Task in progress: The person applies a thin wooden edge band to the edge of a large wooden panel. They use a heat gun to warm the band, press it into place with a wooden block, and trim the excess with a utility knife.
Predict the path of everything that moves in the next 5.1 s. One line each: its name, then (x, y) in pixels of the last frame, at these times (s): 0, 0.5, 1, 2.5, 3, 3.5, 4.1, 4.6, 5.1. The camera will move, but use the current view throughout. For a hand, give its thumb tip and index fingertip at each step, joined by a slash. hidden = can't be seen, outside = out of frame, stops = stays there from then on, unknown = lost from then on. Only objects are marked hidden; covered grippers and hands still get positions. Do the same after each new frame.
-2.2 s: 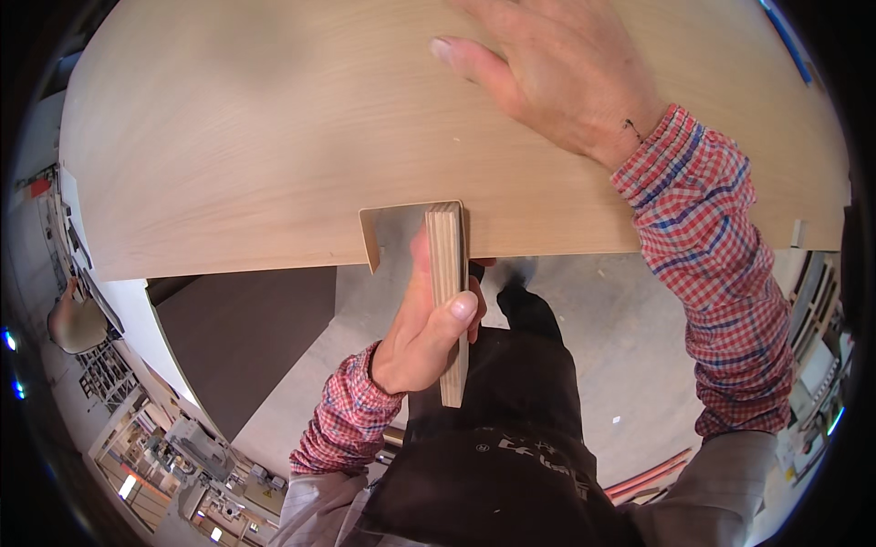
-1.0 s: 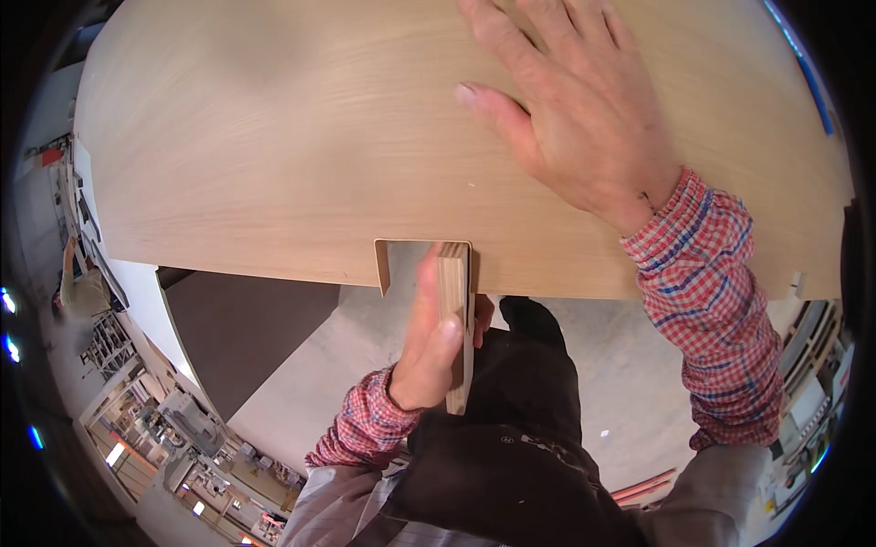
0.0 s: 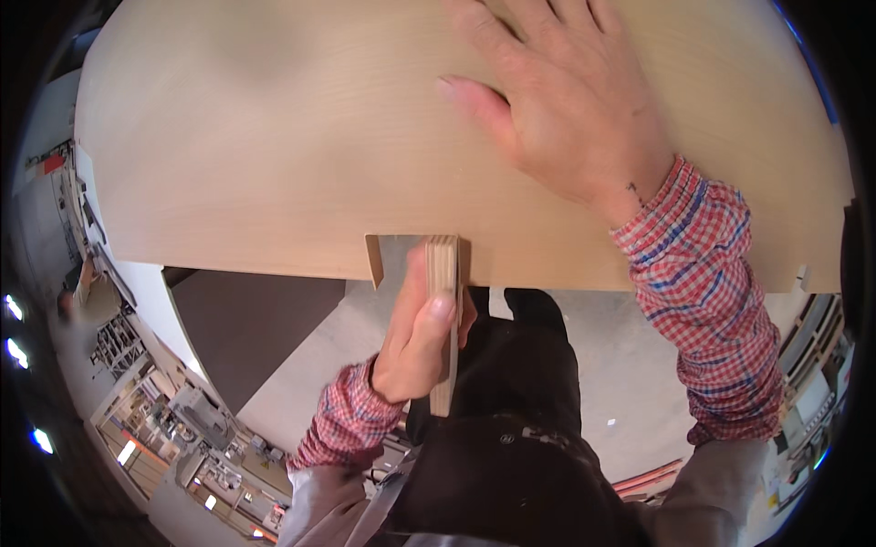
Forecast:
white-faced plywood block: (442, 323) (446, 308) (452, 311) (493, 324) (439, 378) (474, 343) (465, 319) (475, 315) (480, 307)
left hand: (445, 291)/(455, 234) (444, 292)/(457, 224) (453, 291)/(470, 240) (501, 315)/(498, 251) (435, 403)/(433, 300) (357, 294)/(388, 220) (394, 232)/(427, 190) (396, 252)/(424, 214) (405, 240)/(427, 213)
right hand: (470, 76)/outside (466, 72)/outside (475, 65)/outside (508, 77)/outside (523, 430)/(551, 352) (486, 354)/(490, 291) (464, 312)/(477, 261) (467, 313)/(487, 258) (472, 303)/(486, 254)

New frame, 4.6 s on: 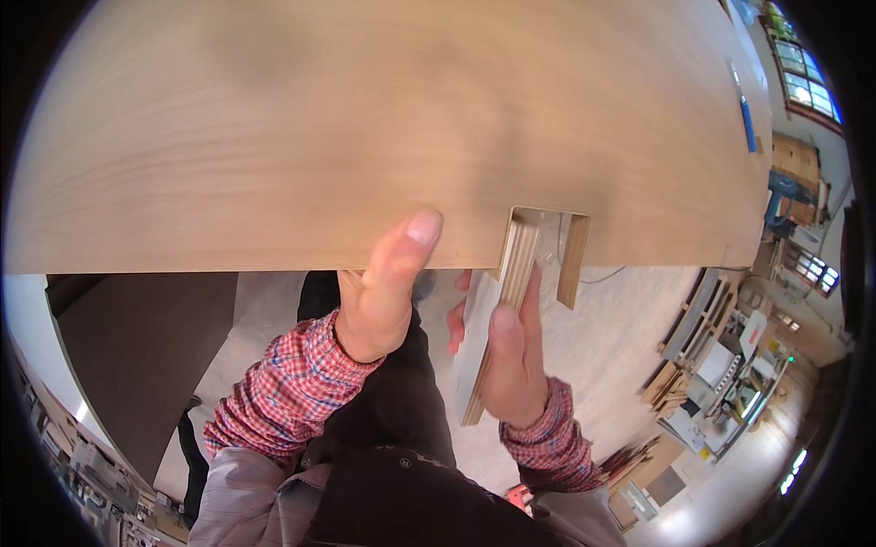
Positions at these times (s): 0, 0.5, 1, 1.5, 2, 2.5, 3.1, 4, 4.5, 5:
white-faced plywood block: (494, 315) (495, 306) (491, 301) (483, 316) (444, 249) (398, 176) (412, 252) (411, 253) (384, 266) (644, 345)
left hand: (427, 246)/(444, 204) (428, 233)/(435, 206) (412, 235)/(431, 223) (390, 243)/(414, 195) (282, 229)/(320, 170) (292, 196)/(358, 157) (299, 297)/(322, 216) (296, 296)/(316, 259) (278, 247)/(331, 200) (585, 408)/(611, 331)
right hand: (504, 309)/(484, 256) (503, 300)/(481, 252) (499, 304)/(474, 247) (479, 303)/(476, 225) (363, 252)/(450, 201) (353, 170)/(422, 133) (383, 230)/(405, 192) (376, 235)/(401, 193) (349, 279)/(412, 238) (616, 386)/(630, 292)

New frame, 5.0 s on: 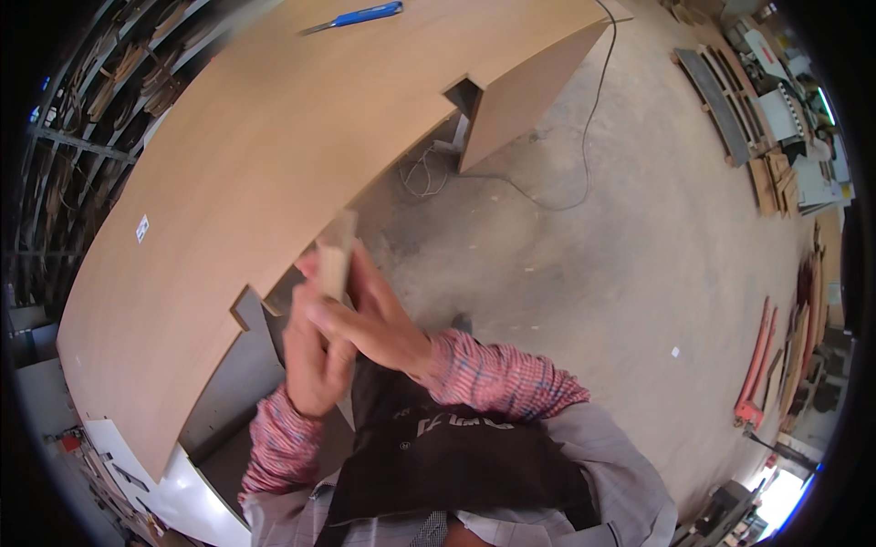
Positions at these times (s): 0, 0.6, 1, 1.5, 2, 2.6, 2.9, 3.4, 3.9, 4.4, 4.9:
white-faced plywood block: (334, 260) (304, 129) (304, 103) stops
blue heat gun: (283, 30) (283, 30) (283, 30) outside outside outside outside outside outside outside outside
thin wooden edge band strip: outside outside outside outside (523, 1) (591, 12) (601, 24) (603, 28) (605, 32) stops
left hand: (356, 334)/(327, 274) (300, 164)/(282, 126) (355, 52)/(338, 23) (370, 24)/(367, 18) (510, 39)/(507, 47) (594, 44)/(587, 35) (617, 51)/(601, 39) (631, 46)/(638, 51) (632, 47)/(644, 53) (636, 53)/(646, 58) (639, 54)/(647, 58)
right hand: (311, 308)/(315, 243) (606, 97)/(598, 93) outside/(613, 2) outside outside (675, 18)/(672, 16) (682, 4)/outside outside outside stops

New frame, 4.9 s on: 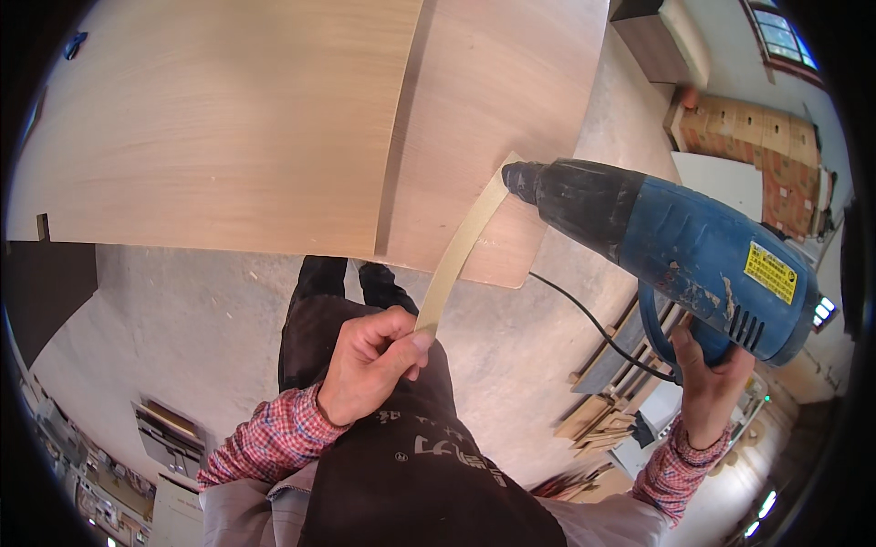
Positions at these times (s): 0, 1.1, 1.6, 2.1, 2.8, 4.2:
blue heat gun: (677, 246) (674, 266) (673, 275) (635, 321) (659, 297) (706, 205)
thin wooden edge band strip: (461, 243) (480, 214) (485, 206) stops
left hand: (423, 335)/(422, 353) (437, 299)/(445, 318) (443, 286)/(452, 305) (409, 265)/(450, 298) (400, 266)/(444, 301) (430, 299)/(448, 297)
right hand: (675, 334)/(700, 307) (671, 363)/(703, 318) (670, 373)/(697, 330) (632, 385)/(656, 344) (662, 369)/(688, 327) (702, 300)/(726, 279)

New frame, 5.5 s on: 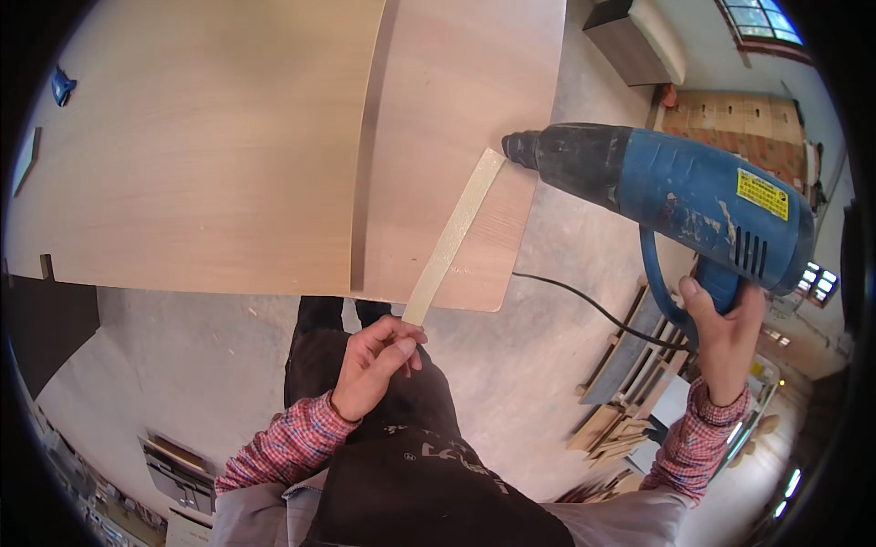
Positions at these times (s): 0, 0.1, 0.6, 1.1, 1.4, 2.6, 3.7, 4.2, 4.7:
blue heat gun: (677, 194) (647, 246) (623, 306) (802, 203) (729, 63) outside stops
thin wooden edge band strip: (454, 235) (452, 238) (452, 238) (462, 242) (440, 288) (373, 432) (112, 378) (110, 345) (116, 361)
left hand: (407, 342)/(422, 334) (409, 341)/(422, 333) (414, 338)/(428, 333) (417, 319)/(434, 327) (409, 365)/(431, 371) (379, 515)/(419, 489) (130, 419)/(138, 405) (141, 317)/(137, 283) (124, 312)/(128, 299)
right hand: (690, 286)/(712, 264) (679, 320)/(696, 285) (653, 366)/(673, 325) (744, 229)/(727, 217) (681, 91)/(650, 92) outside (132, 410)/(120, 409) (128, 398)/(102, 390) (113, 414)/(89, 408)

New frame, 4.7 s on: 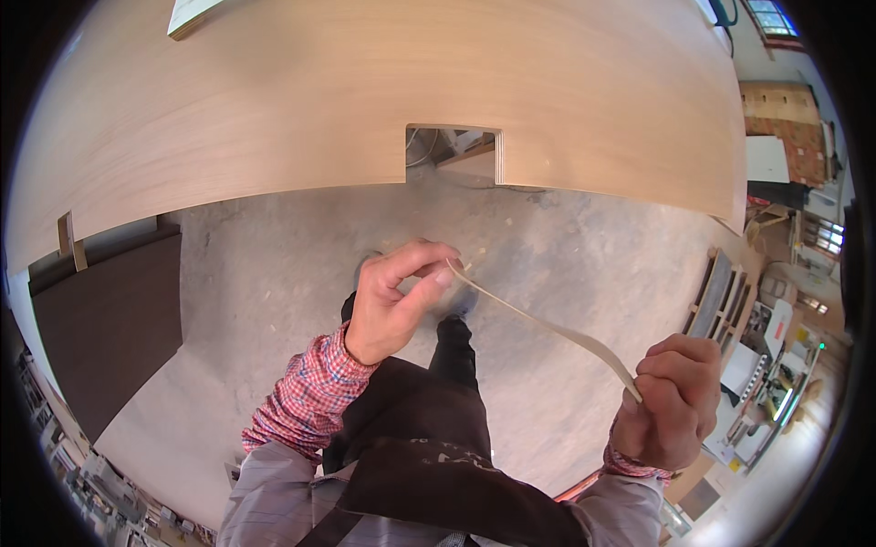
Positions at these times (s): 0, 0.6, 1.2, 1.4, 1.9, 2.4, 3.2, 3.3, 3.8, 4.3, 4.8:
thin wooden edge band strip: (550, 325) (534, 285) (477, 181) (472, 180) (472, 175) (470, 165) (464, 162) (463, 162) (441, 166) (435, 169) (430, 169)
left hand: (441, 280)/(451, 260) (410, 275)/(406, 265) (378, 205)/(375, 205) (372, 201)/(370, 206) (362, 204)/(368, 210) (365, 203)/(363, 210) (379, 174)/(340, 112) (374, 167)/(345, 103) (362, 158)/(348, 101) (360, 163)/(349, 103) (348, 162)/(337, 99)
right hand: (610, 386)/(636, 380) (627, 365)/(636, 366) (581, 281)/(574, 276) (577, 276)/(563, 278) (583, 270)/(563, 266) (562, 259)/(553, 253) (537, 264)/(533, 251) (537, 266)/(530, 250) (520, 266)/(516, 256) (517, 264)/(512, 251) (514, 263)/(510, 249)

